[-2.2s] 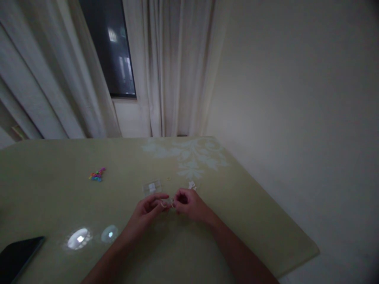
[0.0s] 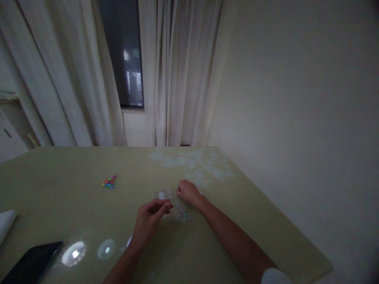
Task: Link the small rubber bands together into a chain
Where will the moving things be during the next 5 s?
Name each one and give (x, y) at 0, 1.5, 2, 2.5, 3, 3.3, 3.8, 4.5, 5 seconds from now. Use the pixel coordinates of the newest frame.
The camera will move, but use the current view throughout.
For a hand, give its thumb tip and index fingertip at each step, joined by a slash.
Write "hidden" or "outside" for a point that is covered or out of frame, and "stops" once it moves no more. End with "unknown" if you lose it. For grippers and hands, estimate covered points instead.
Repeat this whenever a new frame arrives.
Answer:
bunch of small yellow bands: (169, 205) (165, 203) (166, 209) (171, 209) (167, 205) (168, 209) (169, 209) (175, 216) (174, 213)
left hand: (170, 204)/(170, 203) (167, 204)/(163, 203) (170, 206)/(162, 212) (173, 209)/(173, 202) (169, 205)/(169, 202) (170, 207)/(170, 203) (172, 206)/(172, 203) (177, 214)/(176, 214) (177, 212)/(175, 213)
right hand: (180, 191)/(179, 191) (169, 219)/(166, 216) (178, 201)/(178, 208) (175, 205)/(174, 211) (182, 227)/(180, 227) (179, 229)/(179, 228) (184, 220)/(183, 219) (178, 210)/(181, 214) (176, 210)/(178, 211)

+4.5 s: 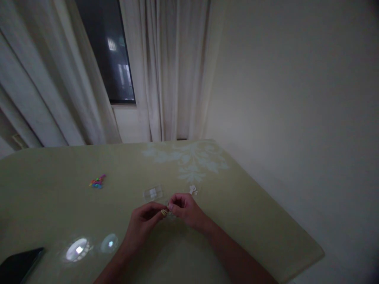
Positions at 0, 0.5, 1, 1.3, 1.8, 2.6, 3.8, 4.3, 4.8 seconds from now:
bunch of small yellow bands: (164, 212) (163, 210) (161, 206) (159, 205) (146, 187) hidden (148, 190) stops
left hand: (167, 210)/(167, 210) (166, 208)/(165, 208) (163, 206)/(163, 203) (164, 205)/(163, 202) (145, 186)/(147, 187) (145, 188)/(148, 191) (160, 213)/(162, 217) (154, 215)/(157, 219) (165, 208)/(168, 207)
right hand: (167, 206)/(171, 209) (165, 207)/(168, 207) (163, 209)/(161, 204) (163, 210)/(160, 204) (175, 194)/(174, 195) (175, 205)/(173, 206) (181, 200)/(180, 201) (176, 201)/(175, 201) (169, 202)/(170, 204)

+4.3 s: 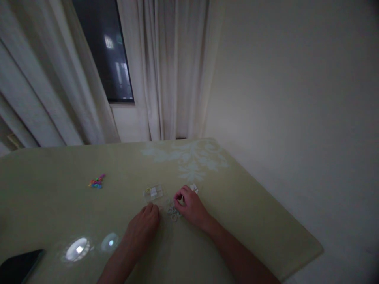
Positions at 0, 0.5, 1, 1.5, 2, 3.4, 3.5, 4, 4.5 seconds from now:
bunch of small lilac bands: hidden (169, 203) (164, 199) (163, 200) (168, 203) (158, 203) stops
left hand: (155, 214)/(158, 219) (165, 208)/(169, 206) (164, 203)/(165, 199) (163, 202)/(163, 201) (167, 206)/(169, 202) (161, 201)/(159, 199) (161, 202)/(159, 201) (163, 204)/(163, 202) (161, 203)/(162, 201)
right hand: (177, 201)/(176, 201) (170, 201)/(171, 203) (172, 197)/(171, 199) (174, 200)/(174, 202) (167, 201)/(168, 205) (181, 201)/(180, 202) (180, 202)/(180, 203) (181, 205)/(179, 204) (185, 197)/(182, 198)

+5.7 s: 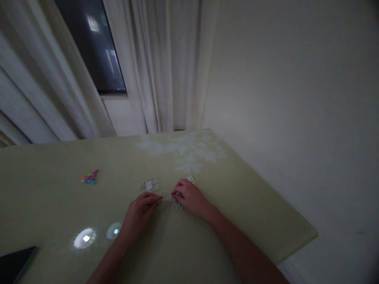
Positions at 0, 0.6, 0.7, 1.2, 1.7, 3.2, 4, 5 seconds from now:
bunch of small lilac bands: (159, 200) (163, 197) (163, 197) (153, 194) (152, 196) (158, 200) stops
left hand: (158, 201)/(163, 200) (165, 198)/(164, 197) (166, 198)/(165, 197) (155, 194)/(154, 190) (155, 195)/(152, 195) (159, 200)/(159, 197) (157, 197)/(156, 196) (159, 197)/(156, 199)
right hand: (172, 196)/(171, 196) (163, 201)/(163, 198) (163, 201)/(163, 199) (167, 201)/(167, 199) (175, 187)/(174, 187) (164, 193)/(166, 195) (179, 197)/(177, 196) (181, 200)/(179, 199)

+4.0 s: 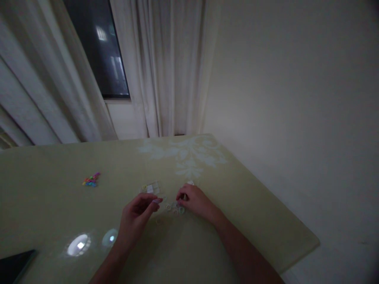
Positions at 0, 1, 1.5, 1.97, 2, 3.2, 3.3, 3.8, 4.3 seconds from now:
bunch of small lilac bands: (156, 202) (157, 203) (157, 204) (159, 204) (159, 204) (163, 206) (164, 207) (164, 209) (161, 202)
left hand: (158, 201)/(157, 200) (159, 201)/(156, 203) (160, 202)/(157, 203) (160, 203)/(157, 203) (161, 203)/(157, 203) (162, 206)/(165, 205) (164, 206)/(166, 206) (166, 208)/(167, 208) (164, 201)/(162, 201)
right hand: (179, 202)/(177, 201) (181, 205)/(179, 204) (183, 204)/(182, 204) (182, 207)/(182, 208) (182, 207)/(182, 208) (169, 202)/(171, 202) (168, 203)/(170, 204) (167, 207)/(169, 208) (162, 205)/(162, 202)

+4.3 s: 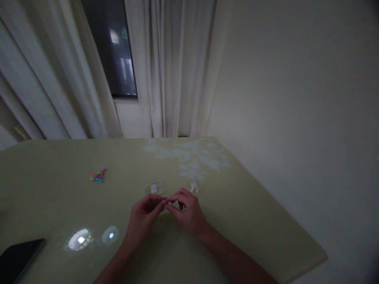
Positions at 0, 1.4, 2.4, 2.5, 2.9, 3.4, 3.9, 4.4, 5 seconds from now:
bunch of small lilac bands: (165, 202) (157, 187) stops
left hand: (167, 202)/(165, 202) (147, 199)/(149, 187) (164, 207)/(168, 207) (166, 207)/(168, 206) (166, 207)/(169, 203) (164, 206)/(168, 202) (166, 207)/(168, 203) (165, 206)/(166, 203) (166, 209)/(169, 207)
right hand: (165, 206)/(165, 202) (161, 182)/(160, 186) (175, 202)/(175, 202) (174, 202)/(174, 202) (167, 208)/(169, 209) (171, 203)/(171, 205) (169, 205)/(171, 205) (176, 226)/(176, 222) (173, 208)/(175, 209)

